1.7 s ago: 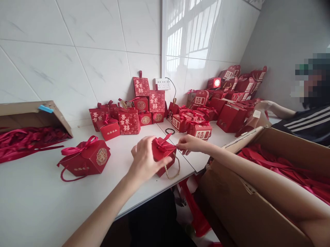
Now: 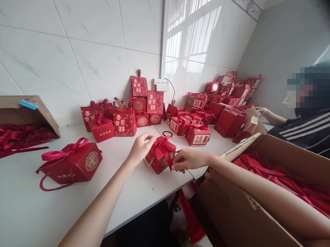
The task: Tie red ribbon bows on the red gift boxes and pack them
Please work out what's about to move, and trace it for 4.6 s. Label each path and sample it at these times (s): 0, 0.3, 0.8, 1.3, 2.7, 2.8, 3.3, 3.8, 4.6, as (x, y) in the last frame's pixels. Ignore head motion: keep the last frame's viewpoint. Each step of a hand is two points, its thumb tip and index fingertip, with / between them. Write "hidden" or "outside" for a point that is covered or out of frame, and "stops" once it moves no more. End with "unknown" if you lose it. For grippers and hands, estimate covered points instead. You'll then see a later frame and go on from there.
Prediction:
left hand: (156, 137)/(156, 141) (156, 139)/(156, 140) (155, 142)/(155, 142) (152, 143)/(153, 143) (160, 144)/(158, 146) (159, 143)/(157, 145) (157, 142)/(153, 141) (157, 144)/(154, 144) (154, 144)/(154, 140)
right hand: (172, 167)/(179, 170) (177, 138)/(186, 144) (167, 160)/(165, 152) (168, 157)/(165, 151) (169, 156)/(166, 151) (169, 156)/(166, 152) (169, 156)/(166, 151) (168, 156)/(166, 152) (166, 144)/(172, 150)

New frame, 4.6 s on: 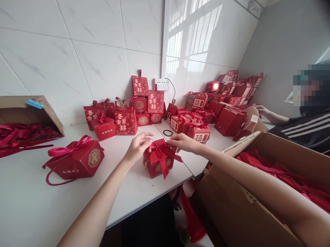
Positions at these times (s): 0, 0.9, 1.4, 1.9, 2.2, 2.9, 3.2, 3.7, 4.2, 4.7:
red gift box with gold rope handles: (158, 158) (159, 158) (159, 158) (158, 159) (158, 159) (161, 147) (161, 137) (160, 141) (161, 142) (162, 144)
left hand: (154, 141)/(154, 138) (151, 140)/(144, 148) (153, 144)/(147, 152) (152, 148)/(145, 153) (152, 148)/(144, 153) (150, 138)/(145, 146) (156, 149)/(153, 157) (163, 159)/(160, 165) (165, 161)/(162, 169) (164, 165)/(162, 173)
right hand: (165, 142)/(171, 148) (165, 139)/(170, 146) (166, 141)/(172, 147) (168, 148)/(175, 152) (170, 150)/(176, 152) (169, 158)/(162, 132) (167, 149)/(164, 126) (164, 155)/(166, 128) (166, 160)/(168, 132) (166, 162)/(169, 135)

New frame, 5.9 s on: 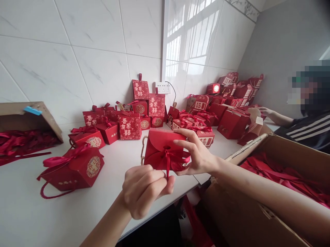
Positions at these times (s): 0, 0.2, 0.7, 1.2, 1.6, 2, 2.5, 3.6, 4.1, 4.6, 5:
red gift box with gold rope handles: (166, 151) (166, 150) (175, 140) (194, 164) (255, 196) outside outside hidden hidden hidden hidden
red gift box with red cord handles: (74, 169) (74, 169) (74, 169) (74, 169) (74, 169) (74, 169) (74, 169) (74, 169) (74, 169) (74, 169) (80, 172)
left hand: (170, 174)/(168, 185) (168, 174)/(166, 183) (143, 146)/(141, 153) (149, 147)/(147, 156) (224, 177)/(214, 168) unknown
right hand: (172, 171)/(173, 142) (172, 169)/(173, 143) (190, 129)/(178, 135) (215, 169)/(200, 146) (256, 225)/(266, 185) outside outside unknown

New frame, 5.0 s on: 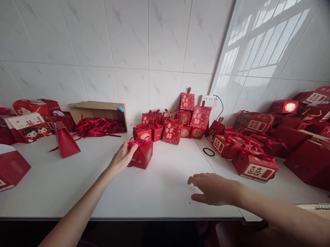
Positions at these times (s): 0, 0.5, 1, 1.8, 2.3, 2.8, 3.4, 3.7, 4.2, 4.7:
red gift box with red cord handles: (140, 153) (179, 169) (184, 170) (187, 160) (193, 158) stops
left hand: (135, 145)/(134, 146) (177, 143)/(179, 145) (175, 147)/(174, 151) (179, 146)/(181, 150) (189, 154)/(189, 148) (186, 156)/(185, 141) (187, 153)/(182, 141) (187, 154)/(184, 144) (190, 161)/(189, 142) (187, 150)/(186, 152)
right hand: (195, 196)/(189, 186) (196, 179)/(195, 148) (197, 181)/(194, 162) (197, 164)/(203, 156) (197, 163)/(208, 158) (197, 163)/(205, 160) (203, 153)/(211, 163) (202, 157)/(211, 163) (204, 154)/(212, 162) (201, 156)/(208, 161)

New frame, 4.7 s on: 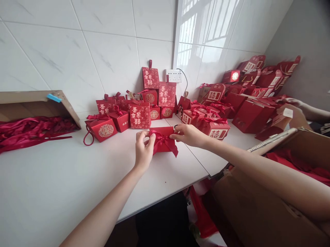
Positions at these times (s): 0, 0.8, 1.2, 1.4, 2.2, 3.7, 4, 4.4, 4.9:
red gift box with red cord handles: (162, 141) (162, 141) (165, 144) (164, 143) (162, 140) (167, 146) (168, 146) (168, 145) (167, 143)
left hand: (154, 133)/(153, 136) (150, 130)/(151, 131) (151, 133)/(144, 135) (150, 136)/(144, 135) (160, 138)/(158, 135) (167, 143)/(166, 144) stops
right hand: (170, 135)/(177, 139) (170, 134)/(176, 137) (171, 131)/(175, 136) (171, 130)/(176, 136) (171, 132)/(175, 136) (161, 166)/(158, 175) (164, 169)/(165, 181) (164, 172)/(168, 185) (165, 177)/(170, 188)

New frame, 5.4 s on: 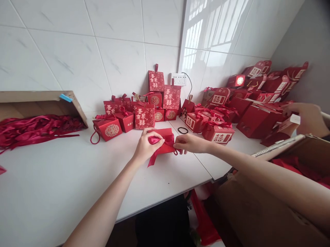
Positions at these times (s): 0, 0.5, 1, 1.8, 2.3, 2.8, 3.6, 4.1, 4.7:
red gift box with red cord handles: (163, 141) (164, 142) (166, 143) (166, 141) (165, 138) (166, 139) (168, 140) (167, 135) (165, 136)
left hand: (163, 139)/(161, 139) (163, 139)/(161, 139) (165, 141)/(163, 140) (159, 137)/(156, 140) (155, 135)/(154, 140) (154, 136)/(153, 141) (157, 134)/(156, 137) (170, 147)/(171, 148) (174, 157)/(173, 162)
right hand: (173, 146)/(179, 149) (178, 153)/(184, 156) (171, 140)/(180, 143) (174, 139)/(183, 141) (174, 137)/(184, 140) (175, 138)/(181, 140) (173, 152)/(170, 127) (172, 148)/(171, 120) (167, 156)/(176, 119)

